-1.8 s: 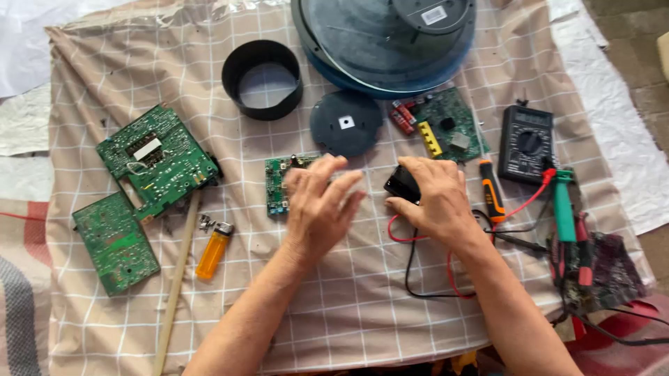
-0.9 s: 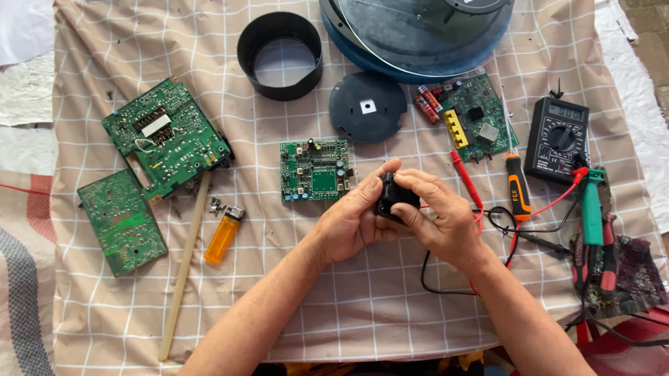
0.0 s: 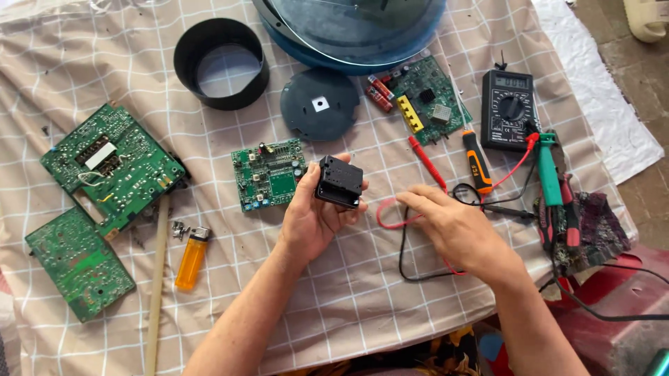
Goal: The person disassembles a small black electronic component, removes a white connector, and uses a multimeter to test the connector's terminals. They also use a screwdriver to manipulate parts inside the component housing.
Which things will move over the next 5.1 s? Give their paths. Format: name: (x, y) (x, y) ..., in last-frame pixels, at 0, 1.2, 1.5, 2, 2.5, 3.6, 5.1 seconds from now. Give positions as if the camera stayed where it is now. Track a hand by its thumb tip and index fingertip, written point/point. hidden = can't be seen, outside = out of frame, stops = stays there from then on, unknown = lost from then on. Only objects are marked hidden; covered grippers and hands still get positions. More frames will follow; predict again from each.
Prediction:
small black square plastic housing: (339, 184) (337, 182) (341, 181) (340, 184) (349, 180) (340, 179) (352, 168)
black rectangular plastic cover: (342, 174) (342, 173) (345, 172) (341, 176) (349, 175) (377, 161) (343, 128)
white plastic connector with copper coil: hidden hidden hidden hidden hidden (342, 175) (353, 166)
red multimeter probe with lead: (426, 162) (472, 167) (464, 164) stops
left hand: (309, 167)/(344, 155) (309, 163)/(343, 156) (316, 165)/(349, 156) (309, 162)/(346, 154) (357, 193)/(343, 153) (327, 173)/(335, 146) (337, 179)/(321, 144)
right hand: (421, 223)/(401, 197) (505, 206)/(489, 208) (543, 183)/(531, 167) (409, 123)/(408, 118) (355, 178)/(347, 144) (393, 148)/(368, 138) (357, 194)/(343, 147)

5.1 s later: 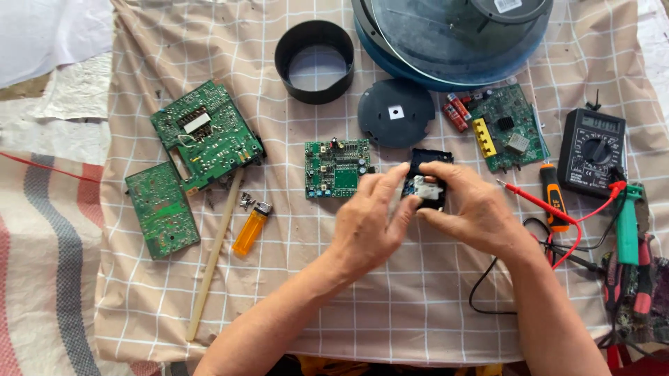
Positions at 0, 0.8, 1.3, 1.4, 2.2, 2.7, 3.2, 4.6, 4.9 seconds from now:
small black square plastic housing: (425, 190) (400, 187) (400, 187) (400, 187) (400, 187) (400, 187) (391, 205) stops
white plastic connector with copper coil: (426, 188) (403, 185) (403, 185) (403, 185) (403, 185) (403, 185) (392, 202) stops
dark grey round disc with white square center: (396, 112) (395, 103) (252, 23) (230, 38) (229, 72) stops
small square green circuit board: (338, 168) (338, 168) (338, 168) (338, 168) (329, 158) (327, 149) (326, 160) stops
left hand: (414, 198)/(404, 161) (425, 137)/(386, 79) (295, 35)/outside (274, 44)/(215, 19) (365, 184)/(317, 113) (330, 196)/(333, 119) (384, 195)/(385, 184) stops
right hand: (425, 216)/(422, 168) (398, 223)/(401, 166) (405, 217)/(399, 167) (405, 217)/(399, 166) (393, 217)/(393, 161) (398, 224)/(390, 169) (394, 216)/(397, 173) (394, 234)/(387, 175) (394, 234)/(387, 178)

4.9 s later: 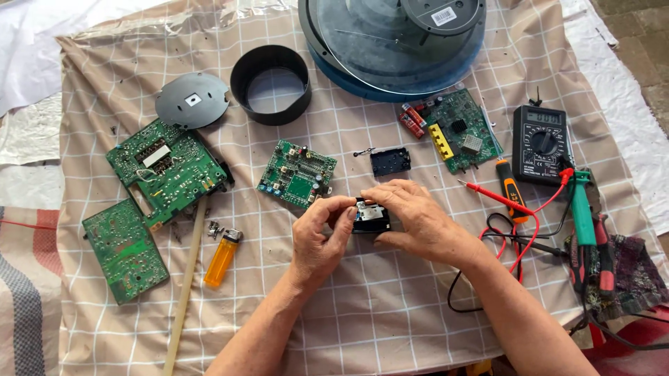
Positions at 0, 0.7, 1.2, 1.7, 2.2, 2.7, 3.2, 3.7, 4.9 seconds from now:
small black square plastic housing: (370, 215) (369, 214) (385, 202) (376, 226) (373, 228) (369, 232) (369, 229) (373, 228) (376, 231)
white plastic connector with copper coil: (370, 211) (370, 209) (386, 198) (378, 222) (375, 225) (371, 228) (370, 226) (373, 225) (375, 226)
left hand: (356, 210)/(356, 200) (197, 349)/(293, 280) (363, 216)/(356, 188) (335, 198)/(376, 185) (344, 210)/(370, 193) (342, 212)/(369, 194) (348, 216)/(366, 189) (348, 216)/(365, 188) (354, 218)/(369, 191)
right hand: (373, 245)/(361, 192) (385, 245)/(365, 194) (389, 233)/(387, 171) (378, 254)/(369, 200) (384, 219)/(386, 198) (380, 223)/(375, 209) (376, 227)/(373, 212) stops

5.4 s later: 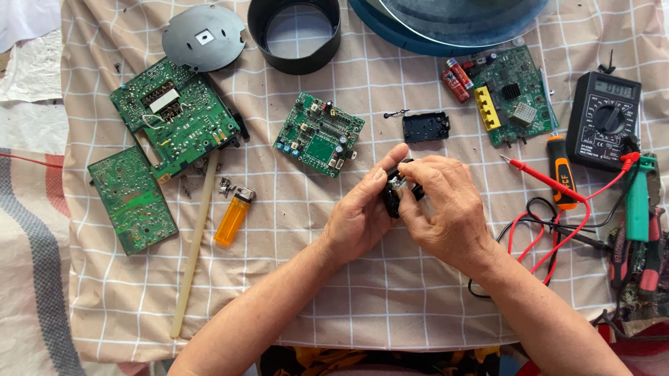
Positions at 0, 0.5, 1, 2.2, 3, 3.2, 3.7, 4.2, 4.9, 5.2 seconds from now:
left hand: (380, 175)/(399, 145) (383, 175)/(402, 145) (383, 174)/(402, 146) (371, 175)/(400, 155) (362, 165)/(403, 154) (361, 165)/(405, 155) (359, 165)/(405, 156) (372, 167)/(404, 151) (385, 181)/(403, 151) (389, 185)/(405, 153)
right hand: (404, 186)/(400, 164) (404, 185)/(403, 161) (404, 184)/(402, 161) (424, 176)/(423, 161) outside (655, 128)/(650, 125) (528, 179)/(537, 171) (432, 181)/(443, 160) (398, 196)/(407, 161) (401, 197)/(406, 163)

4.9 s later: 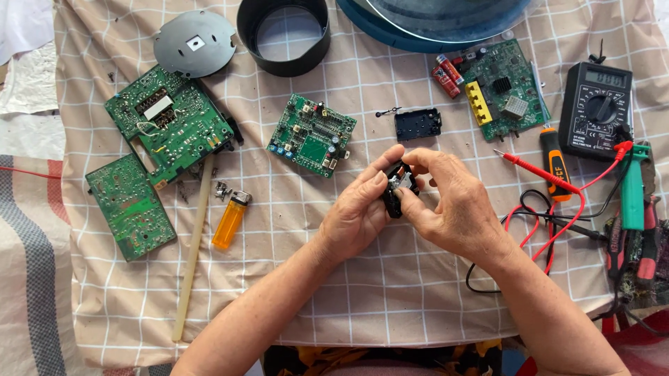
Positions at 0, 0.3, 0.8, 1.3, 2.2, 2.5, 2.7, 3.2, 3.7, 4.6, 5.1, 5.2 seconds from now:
small black square plastic housing: (398, 189) (400, 191) (398, 192) (392, 193) (387, 199) (387, 197) (388, 197) (396, 194) (400, 197) stops
white plastic connector with copper coil: (402, 182) (404, 183) (402, 185) (395, 190) (393, 195) (393, 192) (393, 193) (399, 189) (403, 189) stops
left hand: (382, 176)/(400, 146) (386, 180)/(402, 148) (381, 175)/(404, 147) (364, 161)/(406, 148) (364, 159)/(409, 154) (364, 159)/(409, 154) (366, 159)/(411, 155) (375, 172)/(400, 149) (385, 189)/(402, 147) (391, 192)/(400, 145) stops
right hand: (396, 191)/(404, 156) (400, 192)/(403, 157) (399, 189)/(404, 158) (410, 186)/(404, 164) (412, 185)/(401, 173) (415, 179)/(404, 169) (418, 180)/(405, 172) (411, 182)/(408, 160) (399, 195)/(397, 164) (407, 193)/(399, 162) (411, 194)/(396, 168) (411, 194)/(396, 168)

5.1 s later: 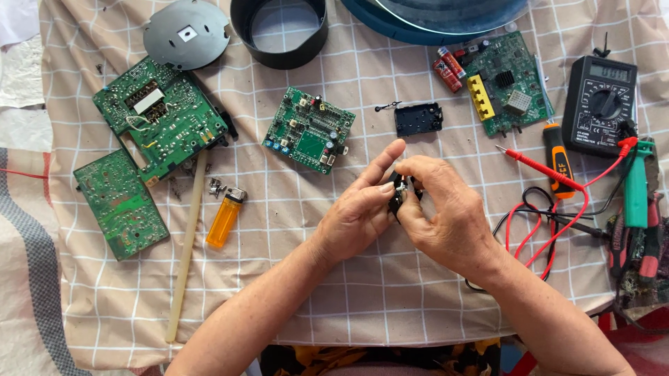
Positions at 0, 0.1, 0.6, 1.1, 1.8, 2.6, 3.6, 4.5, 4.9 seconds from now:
small black square plastic housing: (401, 193) (402, 194) (397, 198) (403, 198) (406, 199) (404, 209) (399, 206) (394, 200) (387, 194)
white plastic connector with copper coil: (405, 187) (405, 187) (403, 188) (409, 188) (413, 192) hidden (416, 201) (419, 199) (442, 152)
left hand: (390, 188)/(402, 142) (392, 187)/(403, 140) (385, 175)/(402, 145) (392, 183)/(400, 142) (395, 183)/(405, 148) (395, 182)/(409, 152) (387, 174)/(417, 158) (377, 169)/(411, 156) (364, 156)/(411, 156)
right hand: (411, 190)/(396, 163) (411, 190)/(396, 163) (418, 185)/(402, 164) (409, 192)/(402, 162) (422, 190)/(406, 171) (414, 197)/(407, 187) (420, 226)/(408, 188) (422, 223)/(414, 179) (447, 176)/(449, 142)

